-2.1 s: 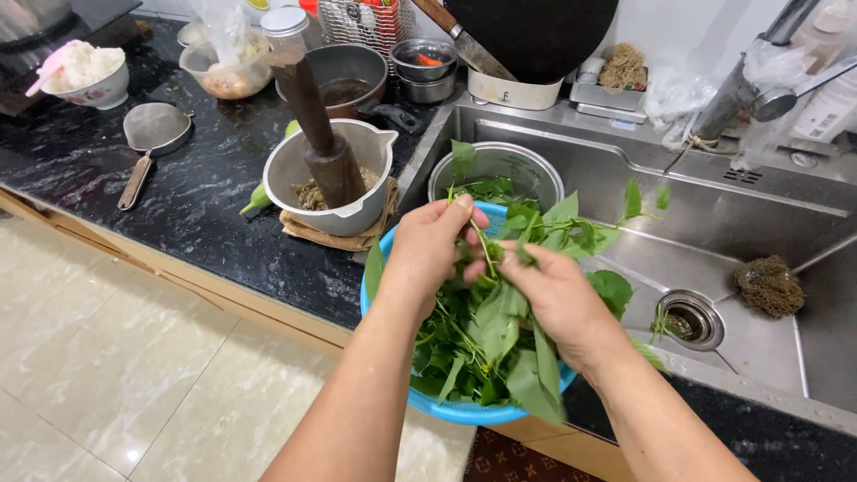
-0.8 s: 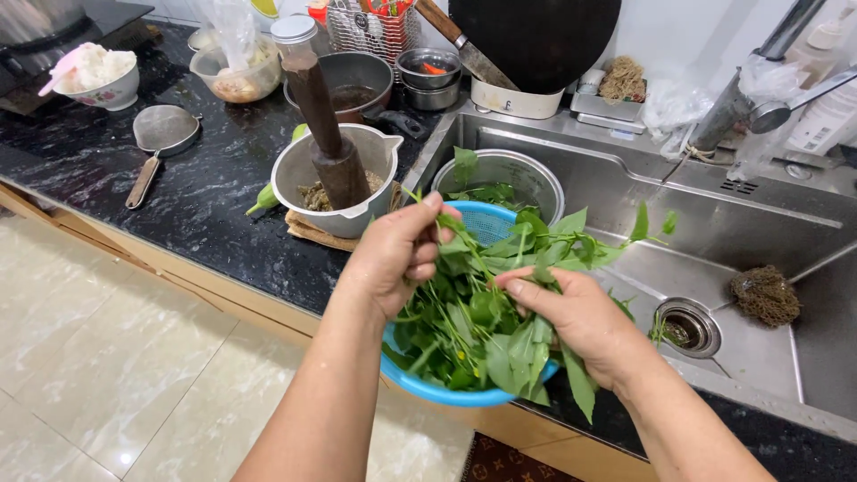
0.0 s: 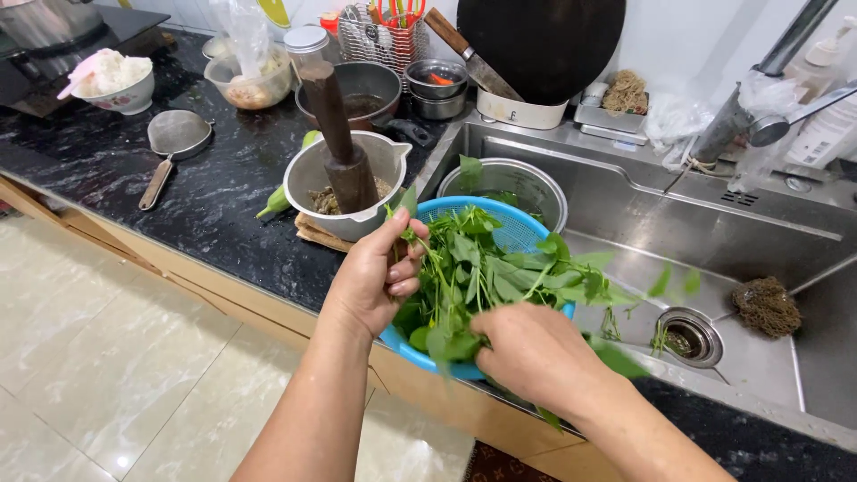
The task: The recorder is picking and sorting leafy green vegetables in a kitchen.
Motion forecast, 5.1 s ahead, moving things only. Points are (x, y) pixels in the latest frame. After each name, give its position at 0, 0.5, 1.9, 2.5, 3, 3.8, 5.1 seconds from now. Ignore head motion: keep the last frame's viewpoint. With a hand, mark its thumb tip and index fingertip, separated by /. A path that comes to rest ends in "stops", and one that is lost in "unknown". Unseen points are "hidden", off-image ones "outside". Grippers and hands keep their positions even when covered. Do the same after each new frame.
blue plastic colander of greens: (479, 289) (494, 334) (480, 313) stops
large bunch of green leaves: (549, 364) (582, 397) (564, 309) (543, 314) (559, 323) (619, 250) (626, 165)
bundle of green vegetable stems: (406, 230) (452, 257) (397, 182) (460, 233) (459, 213) (470, 168) (478, 48)
left hand: (400, 210)/(417, 233) (453, 238)/(467, 266) (397, 159)/(418, 177) (476, 227)/(479, 246) (482, 231)/(474, 251) (507, 194)/(484, 185) (466, 10)/(469, 22)
right hand: (487, 355)/(480, 341) (557, 380)/(544, 370) (565, 238)/(551, 254) (500, 287)/(514, 277) (524, 266)/(528, 260) (591, 181)/(589, 177) (623, 73)/(607, 68)

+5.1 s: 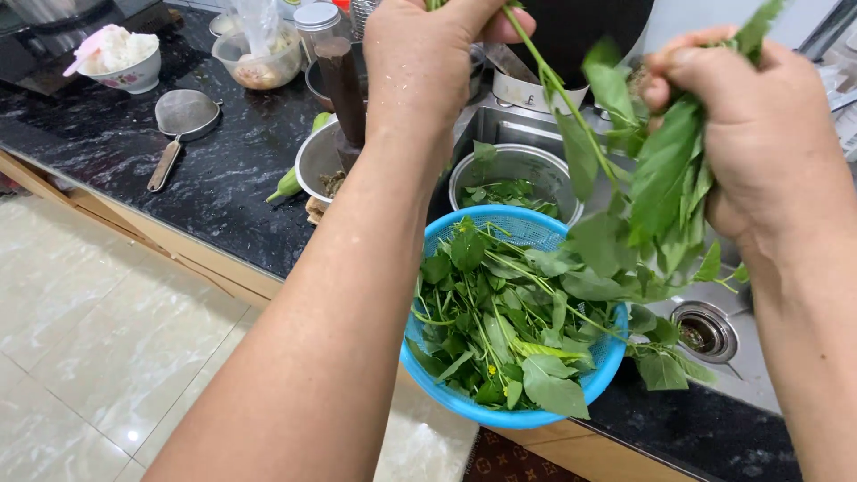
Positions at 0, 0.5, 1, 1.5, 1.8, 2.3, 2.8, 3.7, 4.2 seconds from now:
large bunch of green leaves: (672, 161) (624, 230) (605, 233) (594, 249) (598, 241) (656, 232) (687, 220) (623, 319) (609, 305)
bundle of green vegetable stems: (516, 27) (531, 59) (510, 94) (492, 86) (476, 83) (507, 61) (644, 122) hidden hidden
left hand: outside (514, 2)/(538, 18) (535, 85)/(546, 115) (491, 75)/(514, 96) (474, 59)/(502, 78) (515, 80)/(540, 86) (650, 167)/(627, 97) (507, 277)/(515, 244) (514, 243)/(508, 197)
right hand: (678, 58)/(658, 53) (576, 148)/(551, 154) (586, 129)/(574, 142) (561, 175)/(550, 193) (573, 163)/(560, 183) (653, 143)/(636, 152) (646, 137)/(645, 140) (544, 273)/(548, 249) (548, 261)/(551, 250)

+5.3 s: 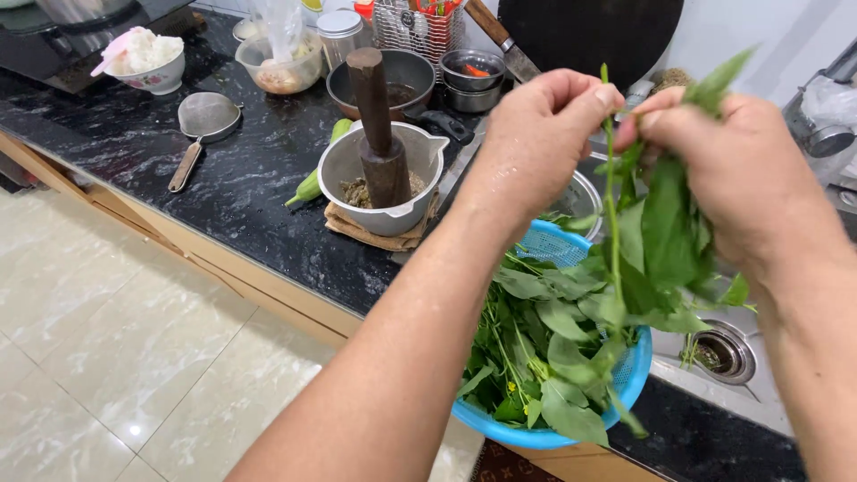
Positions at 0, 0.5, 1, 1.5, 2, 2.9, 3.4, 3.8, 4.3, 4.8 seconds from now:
blue plastic colander of greens: (544, 335) (544, 335) (544, 335) (544, 335) (544, 335) (544, 335) (544, 335) (525, 339) (568, 367) (561, 366)
large bunch of green leaves: (672, 214) (624, 259) (573, 272) (583, 307) (633, 276) (727, 270) (602, 387) (632, 364) (673, 366) (595, 393)
long leafy green stem: (611, 187) (568, 139) (517, 129) (500, 114) (547, 126) hidden hidden hidden hidden hidden
left hand: (613, 87)/(617, 106) (559, 72)/(568, 80) (512, 104)/(526, 110) (466, 57)/(484, 57) (544, 65)/(559, 70) (491, 327)/(514, 327) (522, 263)/(519, 258) (471, 295)/(462, 281) (510, 315)/(504, 296) (500, 295)/(499, 276)
right hand: (641, 126)/(619, 140) (587, 168)/(566, 178) (533, 187)/(536, 183) (571, 180)/(559, 201) (600, 159)/(577, 169) (768, 176)/(751, 176) (512, 331)/(536, 310) (577, 329)/(577, 306) (594, 307)/(599, 294) (535, 326)/(546, 306)

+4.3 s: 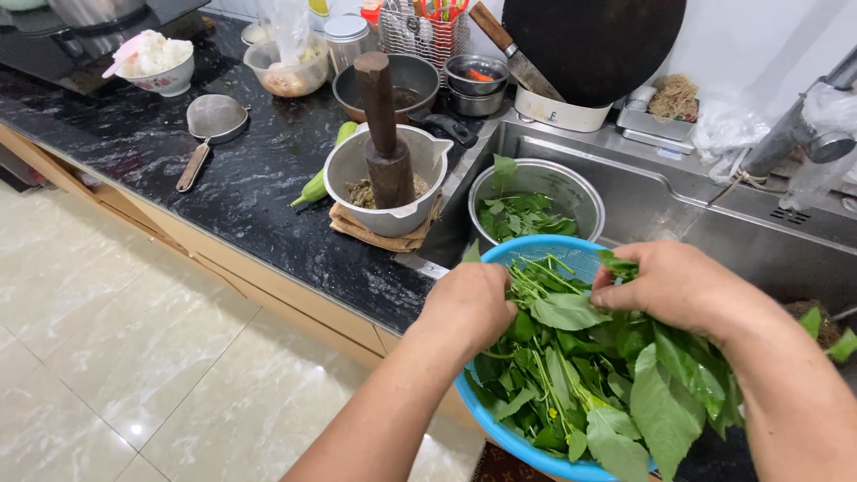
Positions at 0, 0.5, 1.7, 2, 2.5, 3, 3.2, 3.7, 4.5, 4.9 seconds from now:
blue plastic colander of greens: (568, 359) (562, 360) (564, 337) stops
large bunch of green leaves: (672, 361) (596, 389) (628, 364) (631, 405) (667, 299) (682, 298) (643, 297) (635, 266) (629, 319) (627, 314)
leafy sprig with yellow flower: hidden hidden (543, 255) (556, 214) (528, 221) (572, 220) (573, 224) (550, 212) (566, 181) (564, 183)
left hand: (511, 311)/(506, 293) (501, 292)/(501, 274) (532, 186)/(531, 203) (496, 92)/(501, 116) (520, 112)/(516, 128) (596, 146)/(594, 156) (595, 142)/(595, 156) (558, 116)/(563, 136) (563, 123)/(554, 144) (557, 117)/(551, 139)
right hand: (594, 304)/(600, 291) (536, 322)/(547, 304) (578, 266)/(570, 251) (559, 318)/(551, 312) (666, 207)/(665, 201) (604, 197)/(592, 205) (610, 193)/(593, 206) (630, 171)/(610, 185) (566, 217)/(570, 210) (576, 218)/(577, 215)

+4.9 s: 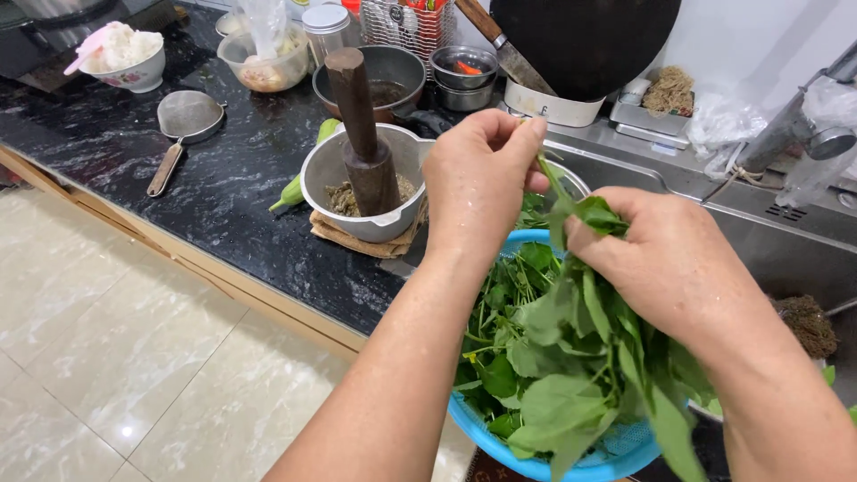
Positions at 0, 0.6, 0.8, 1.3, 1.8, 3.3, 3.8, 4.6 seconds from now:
large bunch of green leaves: (623, 335) (620, 314) (618, 322) (622, 338) (620, 303) hidden (544, 203) (516, 213)
leafy sprig with yellow flower: (554, 194) (562, 172) (557, 173) (546, 157) (572, 142) (433, 211) (451, 247) (525, 256)
left hand: (546, 124)/(541, 146) (569, 154)/(569, 160) (560, 148)/(564, 158) (533, 129)/(549, 134) (527, 119)/(544, 120) (419, 188)/(444, 181) (439, 228)/(466, 226) (515, 255)/(530, 241)
right hand: (567, 232)/(569, 226) (579, 219)/(591, 213) (590, 222)/(604, 224) (612, 215)/(603, 242) (675, 188)/(660, 210) unknown

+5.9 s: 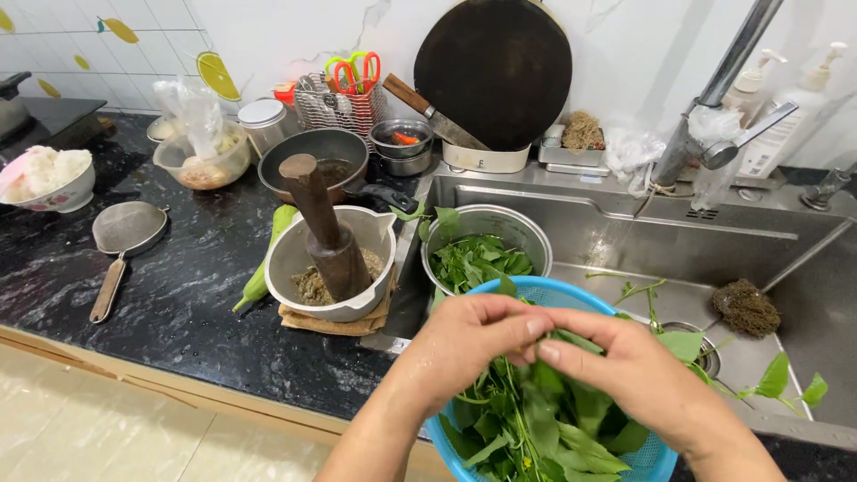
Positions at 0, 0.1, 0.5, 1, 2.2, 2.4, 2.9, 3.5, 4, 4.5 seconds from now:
leafy sprig with yellow flower: (533, 361) (527, 353) (532, 337) (527, 338) (476, 317) (469, 331) hidden hidden hidden hidden
small bunch of green leaves: hidden hidden hidden hidden (593, 356) (592, 344) (554, 335) (561, 322) (565, 366) (552, 338)
left hand: (538, 323)/(551, 327) (531, 312)/(546, 318) (519, 305)/(531, 308) (527, 309)/(535, 316) (464, 304)/(484, 288) (459, 314)/(463, 290) (460, 321)/(465, 330) (515, 264)/(523, 264) (487, 288)/(498, 288) (464, 307)/(471, 307)
right hand: (541, 347)/(522, 328) (541, 334)/(524, 319) (545, 333)/(534, 331) (543, 330)/(529, 331) (586, 299)/(568, 301) (578, 299)/(555, 302) (528, 332)/(529, 320) (529, 296)/(532, 305) (549, 312)/(538, 332) (522, 330)/(534, 316)

